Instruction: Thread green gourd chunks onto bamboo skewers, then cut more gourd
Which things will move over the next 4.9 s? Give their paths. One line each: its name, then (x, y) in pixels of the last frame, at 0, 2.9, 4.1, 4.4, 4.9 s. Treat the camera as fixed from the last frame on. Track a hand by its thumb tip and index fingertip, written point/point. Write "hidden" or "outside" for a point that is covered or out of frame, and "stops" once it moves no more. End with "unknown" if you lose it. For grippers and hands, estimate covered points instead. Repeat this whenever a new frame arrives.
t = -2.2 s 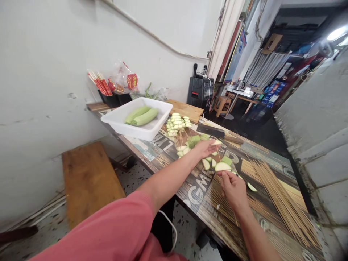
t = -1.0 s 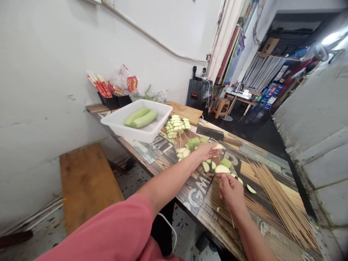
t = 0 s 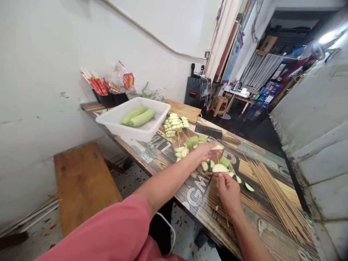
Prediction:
bamboo skewer with gourd slices: (220, 170) (224, 166) (233, 164) (242, 166) (239, 165)
green gourd slice: (217, 147) (223, 145) (232, 155) (243, 157) (240, 156)
green gourd slice: hidden hidden hidden (204, 165) (211, 163)
left hand: (218, 142)/(218, 145) (223, 141)/(224, 148) (223, 143)/(225, 147) (211, 159)/(210, 158) (208, 167)/(210, 162)
right hand: (219, 174)/(213, 176) (223, 168)/(218, 172) (231, 166)/(225, 169) (239, 167)/(234, 168) (236, 167)/(232, 168)

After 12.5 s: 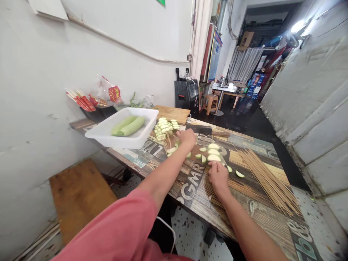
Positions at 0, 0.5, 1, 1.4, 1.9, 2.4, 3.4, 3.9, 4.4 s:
bamboo skewer with gourd slices: (214, 159) (214, 159) (216, 160) (207, 161) (206, 164) (206, 164) (206, 163) (205, 164) (208, 161)
green gourd slice: (214, 152) (214, 152) (215, 152) (206, 153) (204, 156) (203, 156) (205, 156) (204, 156) (207, 154)
green gourd slice: (214, 146) (214, 147) (215, 146) (205, 146) (202, 149) (201, 150) (204, 149) (203, 149) (206, 148)
green gourd slice: hidden hidden (197, 131) (200, 138) (198, 136) (198, 136) (203, 138) (203, 140) (208, 143)
left hand: (196, 135)/(195, 136) (197, 141)/(193, 139) (201, 137)/(198, 130) (200, 139)/(203, 136) (196, 134)/(197, 134) (196, 134)/(197, 134) (202, 135)/(204, 137) (202, 137)/(203, 138) (207, 138)/(207, 141)
right hand: (213, 162)/(207, 164) (214, 162)/(207, 165) (215, 162)/(208, 165) (207, 165)/(202, 170) (205, 168)/(202, 172) (205, 168)/(202, 173) (205, 165)/(201, 171) (205, 167)/(201, 172) (208, 163)/(203, 169)

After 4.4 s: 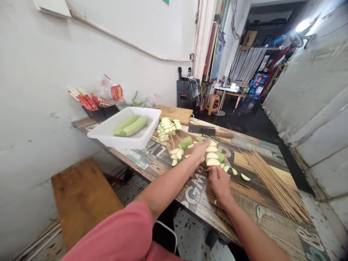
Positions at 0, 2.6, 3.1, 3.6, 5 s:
left hand: (212, 139)/(211, 142) (212, 151)/(212, 150) (211, 155)/(217, 150) (212, 153)/(216, 148) (216, 160)/(221, 146)
right hand: (213, 166)/(208, 171) (273, 174)/(272, 174) unknown

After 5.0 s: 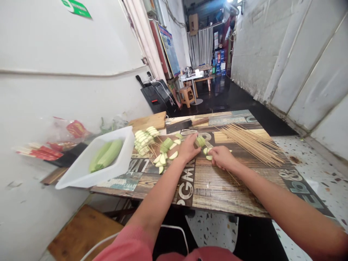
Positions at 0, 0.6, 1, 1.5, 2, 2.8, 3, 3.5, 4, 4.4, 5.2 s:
thin bamboo skewer: (220, 161) (221, 159) (212, 159) (203, 158) (202, 159) (204, 162) (204, 162) (204, 161) (204, 161) (201, 162) (210, 158)
green gourd slice: hidden (198, 141) (188, 135) (185, 134) (184, 134) (185, 134) (185, 134) (187, 134) (189, 134) (188, 135) (203, 141)
left hand: (200, 148)/(199, 133) (201, 145)/(200, 132) (185, 133)/(189, 132) (183, 132)/(183, 131) (182, 133)/(185, 130) (184, 132)/(185, 133) (184, 132)/(185, 132) (185, 133)/(185, 133) (188, 134)/(187, 134) (185, 131)/(187, 133) (201, 134)/(202, 138)
right hand: (210, 153)/(208, 159) (209, 150)/(207, 154) (205, 151)/(202, 153) (195, 153)/(195, 153) (195, 154)/(194, 154) (195, 153)/(195, 154) (194, 153)/(195, 154) (195, 153)/(195, 155) (197, 153)/(195, 156) (195, 153)/(194, 158) (200, 145)/(199, 150)

